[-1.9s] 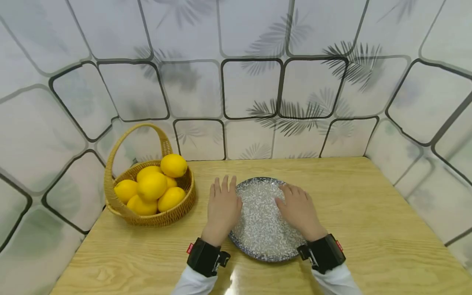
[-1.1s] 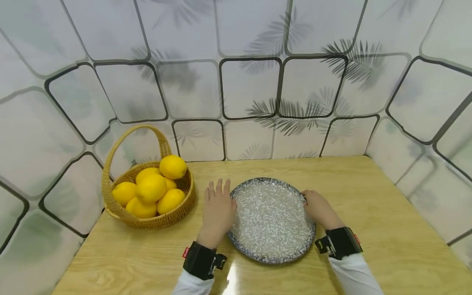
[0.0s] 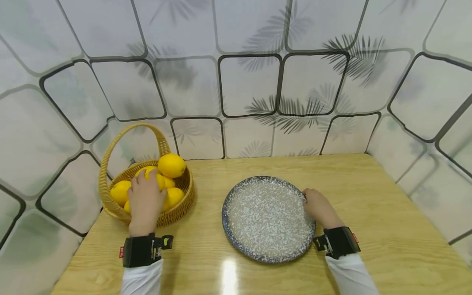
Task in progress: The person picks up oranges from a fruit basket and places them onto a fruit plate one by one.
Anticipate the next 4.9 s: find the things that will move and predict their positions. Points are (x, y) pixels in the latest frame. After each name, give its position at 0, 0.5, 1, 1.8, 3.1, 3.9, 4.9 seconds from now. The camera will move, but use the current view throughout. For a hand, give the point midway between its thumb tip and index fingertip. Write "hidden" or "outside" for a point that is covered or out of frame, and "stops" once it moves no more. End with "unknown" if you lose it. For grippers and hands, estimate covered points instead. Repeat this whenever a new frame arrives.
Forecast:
yellow lemon-like citrus fruit: (151, 185) (151, 184) (166, 175) (231, 175) (262, 187) (258, 187) (258, 187)
left hand: (161, 179) (154, 184) (171, 173) (234, 174) (266, 187) (251, 184) (176, 178)
right hand: (303, 197) (304, 201) (304, 200) (302, 200) (295, 207) stops

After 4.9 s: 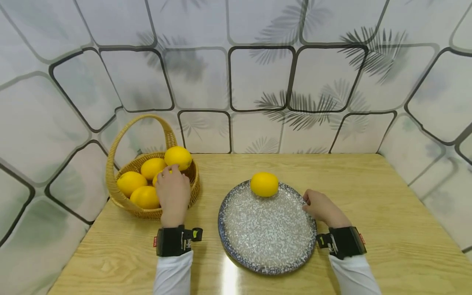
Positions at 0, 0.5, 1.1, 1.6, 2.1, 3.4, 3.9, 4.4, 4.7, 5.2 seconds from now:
yellow lemon-like citrus fruit: (176, 192) (176, 191) (181, 195) (187, 202) (187, 201) (236, 185) (245, 193) (243, 195) stops
yellow lemon-like citrus fruit: (178, 158) (178, 158) (184, 162) (191, 167) stops
yellow lemon-like citrus fruit: (163, 179) (163, 179) (172, 181) (178, 187) stops
wicker basket with handle: (154, 187) (154, 187) (159, 189) (164, 196) stops
left hand: (182, 172) (182, 184) (187, 188) (193, 195) (193, 195) (242, 184) (252, 192) (250, 195) stops

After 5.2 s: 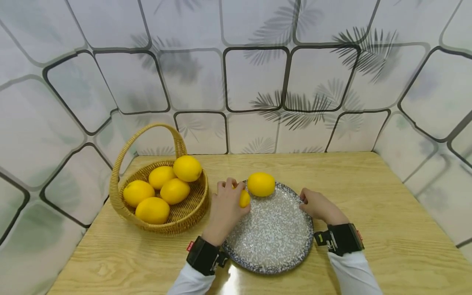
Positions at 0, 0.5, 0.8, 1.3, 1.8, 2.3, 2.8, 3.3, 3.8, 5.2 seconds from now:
yellow lemon-like citrus fruit: (239, 197) (239, 197) (238, 198) (237, 200) (236, 202) (234, 205) stops
left hand: (247, 196) (247, 196) (248, 198) (247, 199) (247, 199) (248, 198) (242, 192) (222, 174) (197, 164) (197, 172)

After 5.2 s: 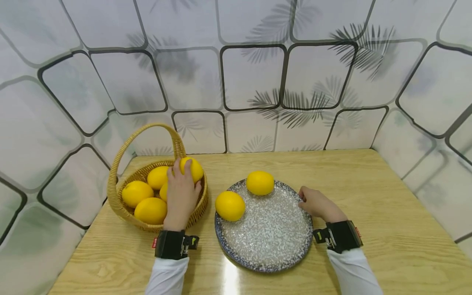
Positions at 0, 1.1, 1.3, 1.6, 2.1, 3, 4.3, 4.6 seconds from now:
yellow lemon-like citrus fruit: (190, 170) (190, 171) (190, 171) (190, 171) (191, 172) (210, 168) (254, 186) (258, 191)
left hand: (195, 171) (195, 171) (194, 170) (194, 171) (195, 171) (212, 167) (256, 186) (261, 190)

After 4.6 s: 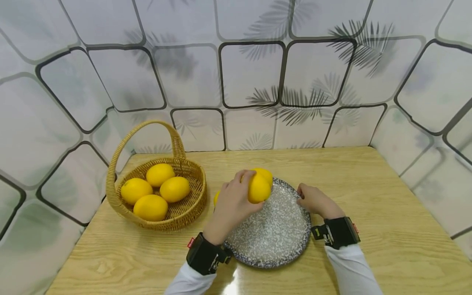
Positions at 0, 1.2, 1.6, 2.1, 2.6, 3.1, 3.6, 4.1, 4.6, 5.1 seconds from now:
yellow lemon-like citrus fruit: (257, 188) (258, 202) stops
left hand: (259, 187) (262, 201) (262, 201) (266, 202) (268, 203) (267, 203) (263, 193) (234, 181) (200, 170) (187, 173)

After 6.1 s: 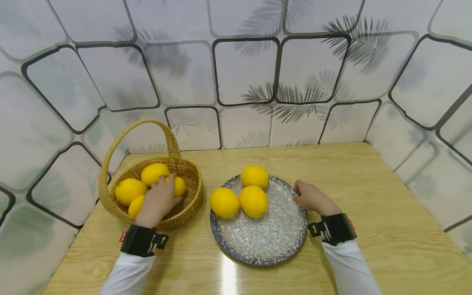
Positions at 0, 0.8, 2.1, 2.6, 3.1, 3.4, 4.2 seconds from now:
yellow lemon-like citrus fruit: (173, 188) (178, 180) (187, 172) (192, 171) (194, 170) (195, 171) (198, 170)
left hand: (179, 185) (183, 178) (193, 169) (196, 170) (199, 169) (200, 169) (203, 169)

